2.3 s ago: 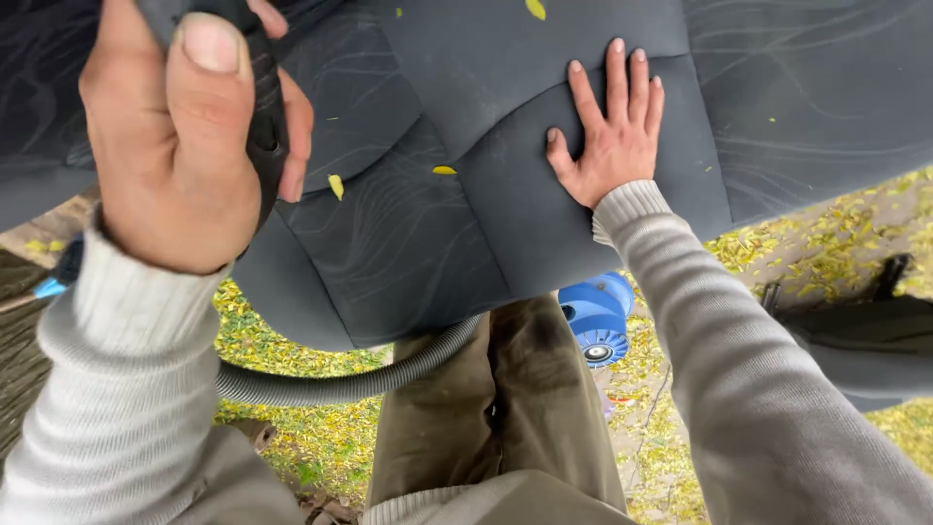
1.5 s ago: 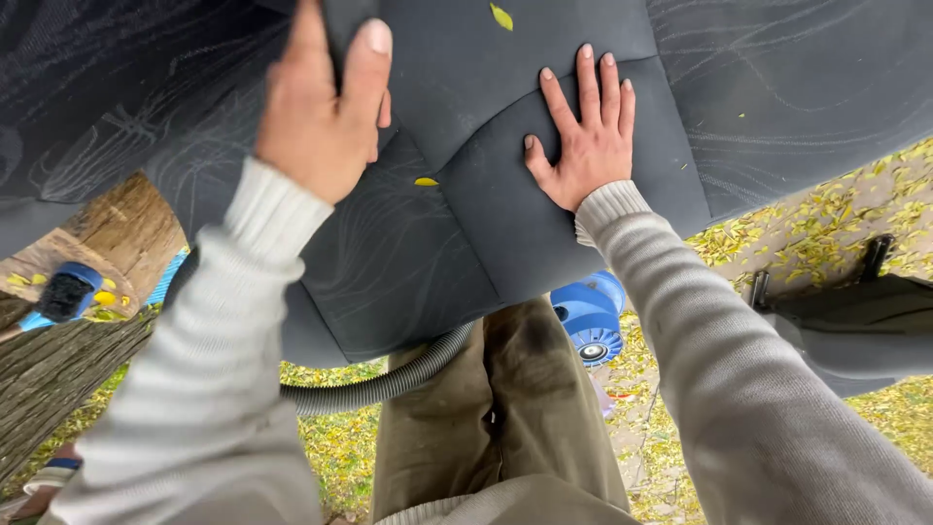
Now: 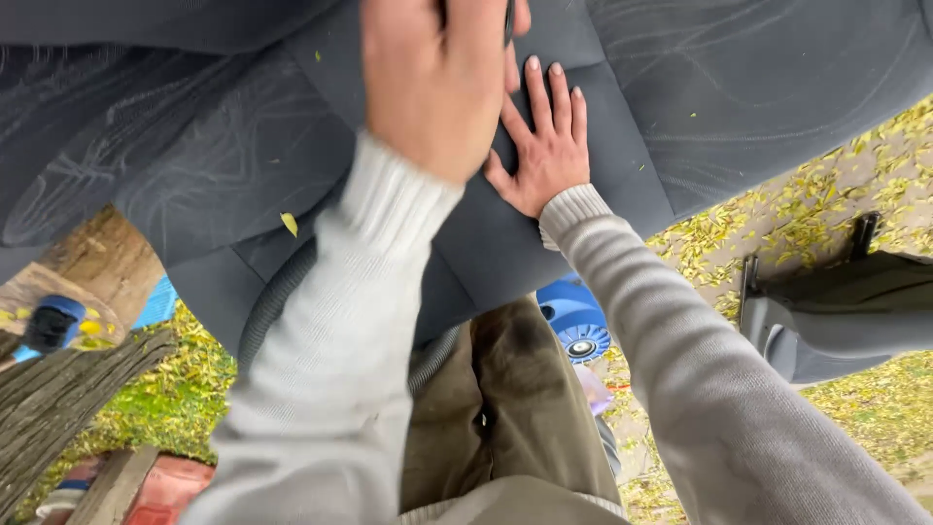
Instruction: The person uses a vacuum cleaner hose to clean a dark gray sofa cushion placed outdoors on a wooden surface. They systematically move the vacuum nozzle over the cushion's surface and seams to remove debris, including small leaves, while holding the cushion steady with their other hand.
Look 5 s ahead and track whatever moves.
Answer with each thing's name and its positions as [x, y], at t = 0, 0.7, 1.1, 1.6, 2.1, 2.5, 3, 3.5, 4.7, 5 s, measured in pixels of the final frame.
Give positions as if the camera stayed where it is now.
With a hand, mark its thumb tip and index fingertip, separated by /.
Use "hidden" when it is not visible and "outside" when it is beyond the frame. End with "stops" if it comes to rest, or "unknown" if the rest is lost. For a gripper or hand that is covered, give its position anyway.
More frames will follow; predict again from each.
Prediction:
black ribbed vacuum hose with nozzle: [280, 292] [336, 260] [306, 261] [293, 262] [276, 255] [260, 271] [250, 256] [404, 379] [215, 273] [213, 289]
left hand: outside/[501, 10] outside/[580, 2] outside/[544, 28] [506, 7]/[512, 34] outside/[490, 44] [461, 17]/[465, 47] outside/[451, 31] [399, 9]/[418, 60] [369, 24]/[374, 25] [366, 37]/[368, 46]

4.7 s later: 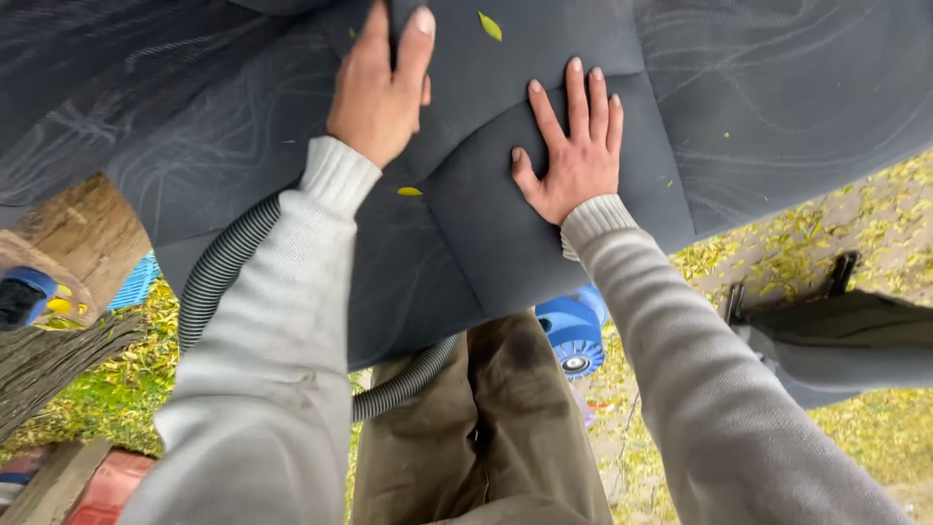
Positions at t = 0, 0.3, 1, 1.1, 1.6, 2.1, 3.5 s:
black ribbed vacuum hose with nozzle: [226, 255] [221, 272] [196, 280] [191, 286] [161, 264] [168, 261] [142, 248]
left hand: [423, 15]/[423, 17] [417, 28]/[413, 38] [380, 47]/[371, 27] [363, 54]/[370, 44] [356, 46]/[339, 43] [323, 64]/[325, 64] [307, 60]/[310, 95]

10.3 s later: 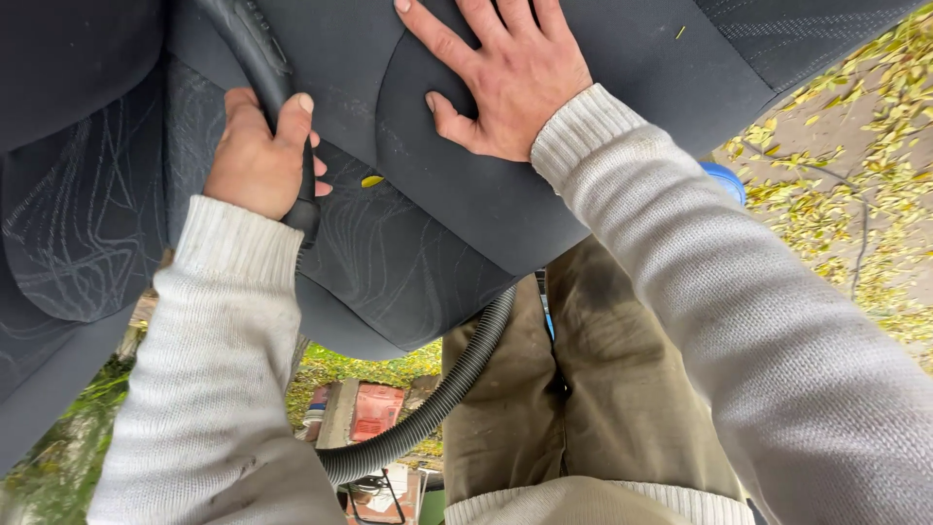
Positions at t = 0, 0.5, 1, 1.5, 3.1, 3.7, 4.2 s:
black ribbed vacuum hose with nozzle: [300, 211] [298, 164] [331, 62] [351, 66] [318, 103] [307, 250] [317, 159]
left hand: [301, 98]/[281, 111] [311, 24]/[282, 31] outside/[321, 7] outside outside outside/[326, 38] outside/[344, 46]

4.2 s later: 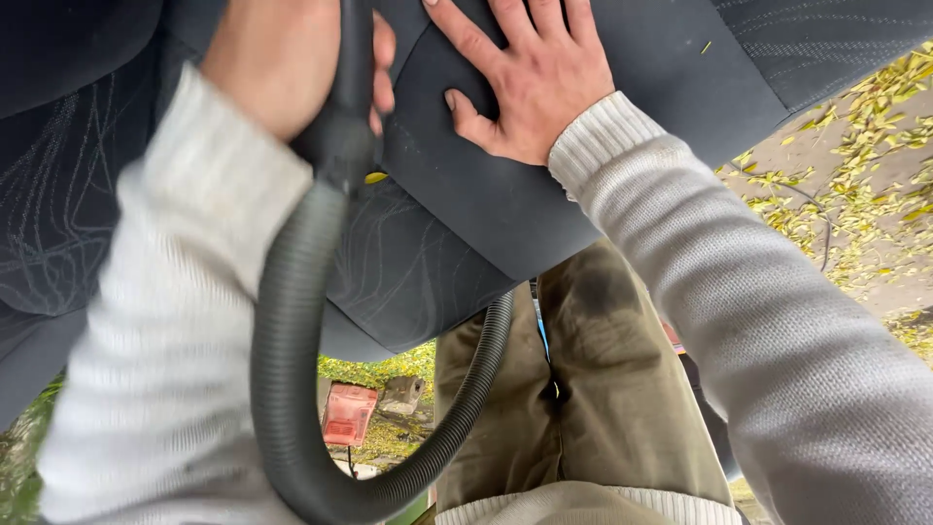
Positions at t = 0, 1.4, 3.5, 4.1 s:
black ribbed vacuum hose with nozzle: [335, 153] [307, 271] [324, 183] [328, 189]
left hand: outside/[372, 41] [266, 26]/[331, 80] [313, 28]/[344, 68] [299, 30]/[333, 71]
right hand: [467, 100]/outside [479, 93]/[460, 9] unknown

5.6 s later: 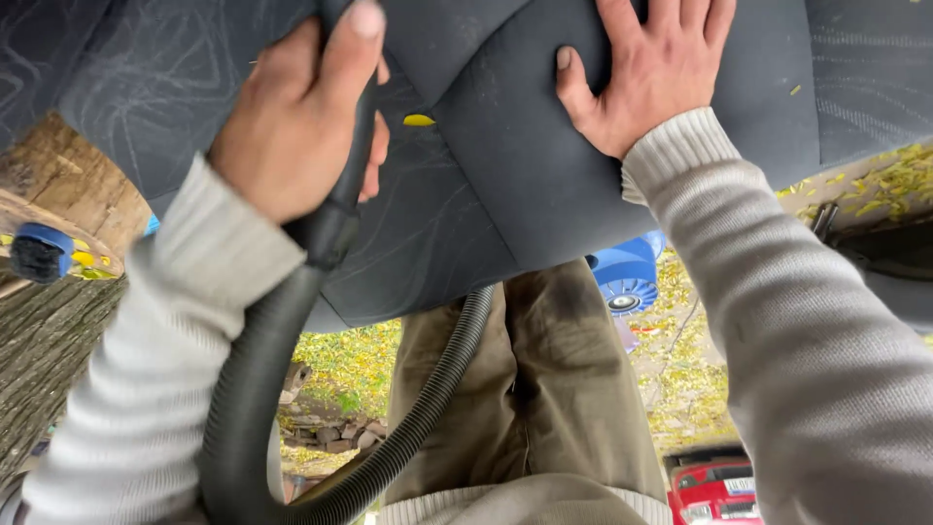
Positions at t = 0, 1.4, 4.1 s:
black ribbed vacuum hose with nozzle: [321, 238] [346, 148] [263, 231]
left hand: [364, 5]/[373, 78] outside/[389, 34] [289, 36]/[312, 111]

